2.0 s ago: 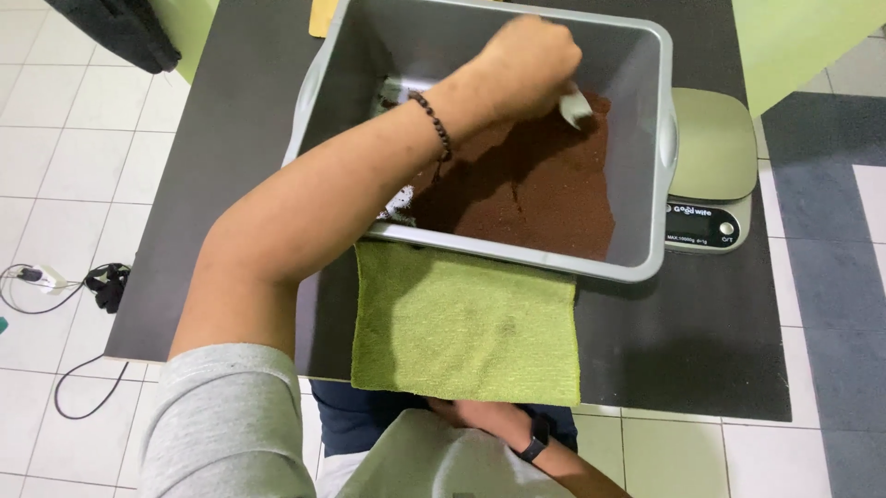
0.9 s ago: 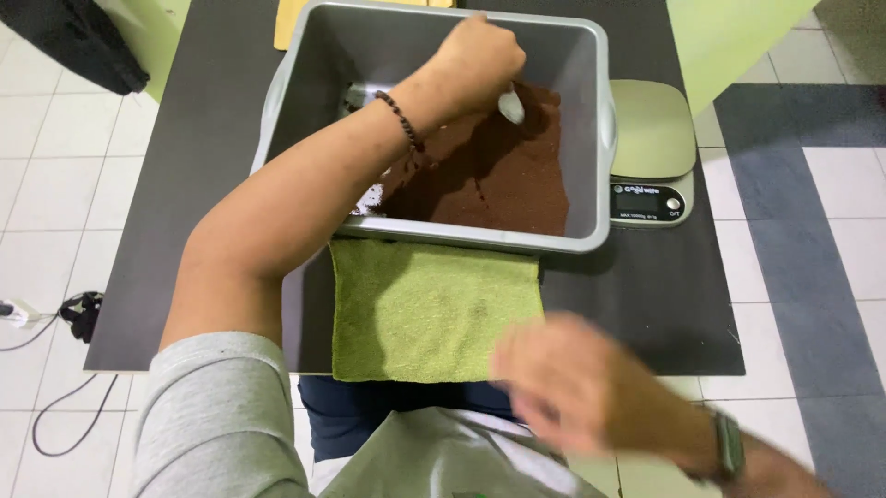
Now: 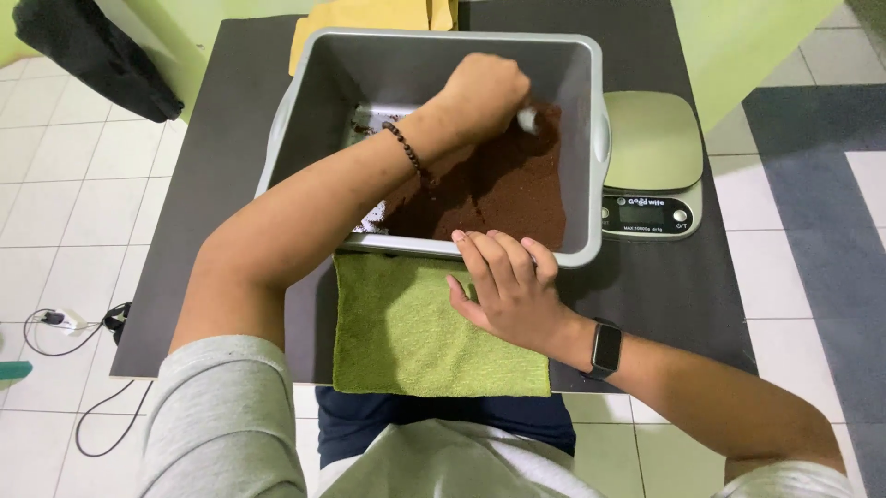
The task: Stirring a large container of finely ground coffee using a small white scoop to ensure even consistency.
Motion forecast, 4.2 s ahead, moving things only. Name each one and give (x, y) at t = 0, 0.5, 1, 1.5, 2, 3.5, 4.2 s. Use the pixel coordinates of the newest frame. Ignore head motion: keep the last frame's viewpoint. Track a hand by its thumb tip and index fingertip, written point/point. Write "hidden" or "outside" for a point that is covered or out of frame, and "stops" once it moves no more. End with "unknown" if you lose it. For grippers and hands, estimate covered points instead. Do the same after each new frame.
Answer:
small white scoop: (527, 119) (525, 145) (532, 176) (531, 187) (532, 192) (544, 209) (530, 171)
left hand: (507, 99)/(503, 109) (518, 128)/(504, 125) (529, 162)/(508, 154) (528, 162)/(510, 154) (523, 183)/(512, 166) (533, 177)/(523, 178) (521, 147)/(509, 149)
right hand: (449, 278)/(461, 235) (447, 273)/(459, 233) (446, 268)/(442, 234) (423, 255)/(444, 240) (452, 254)/(443, 236) (437, 283)/(427, 249) (435, 282)/(426, 248)

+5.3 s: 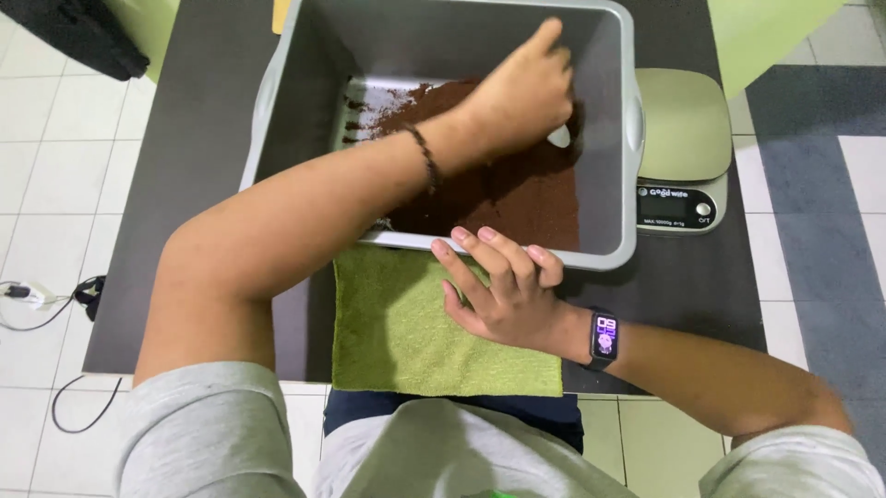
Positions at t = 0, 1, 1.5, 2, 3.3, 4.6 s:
small white scoop: (558, 134) (537, 97) (497, 93) hidden (551, 165) (545, 108)
left hand: (555, 106)/(544, 105) (521, 70)/(511, 78) (486, 69)/(480, 74) unknown
right hand: (445, 283)/(438, 245) (447, 284)/(437, 245) (450, 279)/(442, 242) (457, 268)/(440, 242) (448, 275)/(441, 241) (446, 282)/(440, 245)

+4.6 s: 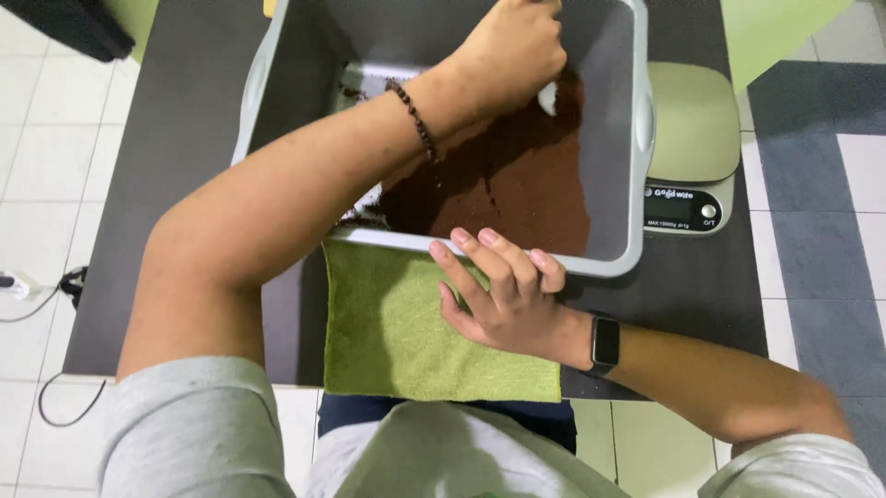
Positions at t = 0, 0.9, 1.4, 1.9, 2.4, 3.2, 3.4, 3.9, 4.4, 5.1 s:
small white scoop: (548, 97) (557, 96) (557, 111) (560, 103) (562, 89) (554, 140) (558, 159) (560, 192) (575, 194) (552, 166)
left hand: (542, 67)/(535, 74) (528, 63)/(523, 77) (541, 78)/(531, 90) (535, 70)/(524, 78) (546, 64)/(531, 67) (563, 111)/(544, 111) (559, 121)/(539, 123) (575, 162)/(555, 147) (585, 179)/(558, 145) (571, 155)/(547, 132)

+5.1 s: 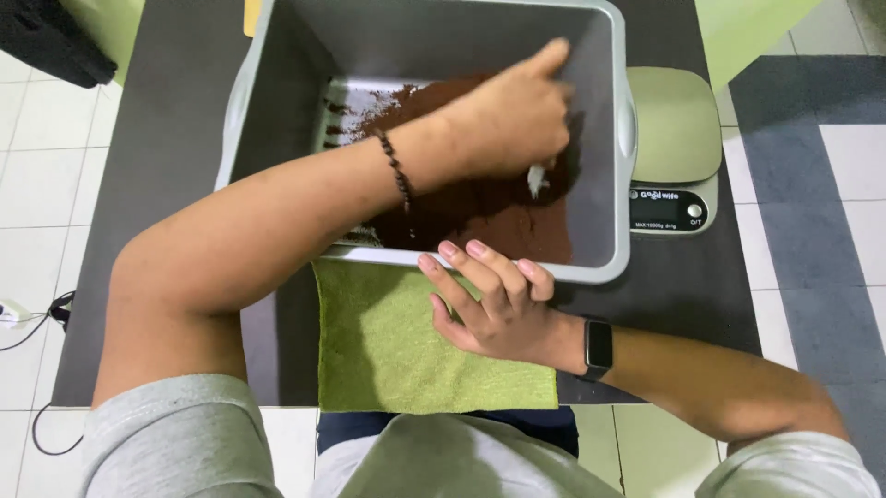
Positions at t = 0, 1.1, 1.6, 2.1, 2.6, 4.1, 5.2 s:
small white scoop: (536, 178) (544, 136) (544, 109) (537, 94) (508, 71) (463, 151) (494, 158)
left hand: (554, 167)/(529, 146) (538, 99)/(526, 102) (537, 80)/(521, 80) (524, 75)/(508, 73) (488, 44)/(487, 55) (455, 138)/(446, 141) (478, 151)/(453, 154)

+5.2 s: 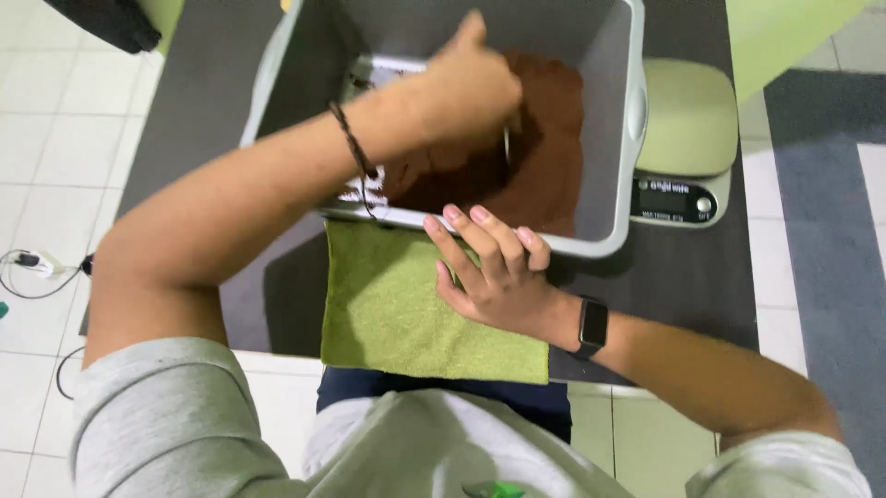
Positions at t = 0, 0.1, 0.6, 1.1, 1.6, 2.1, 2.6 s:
small white scoop: (507, 141) (495, 135) (551, 94) (559, 101) (568, 109) (549, 102) (557, 100)
left hand: (493, 133)/(468, 134) (498, 120)/(481, 113) (523, 83)/(511, 82) (545, 135)/(522, 123) (547, 88)/(531, 88) (546, 91)/(538, 87) (536, 84)/(521, 85)

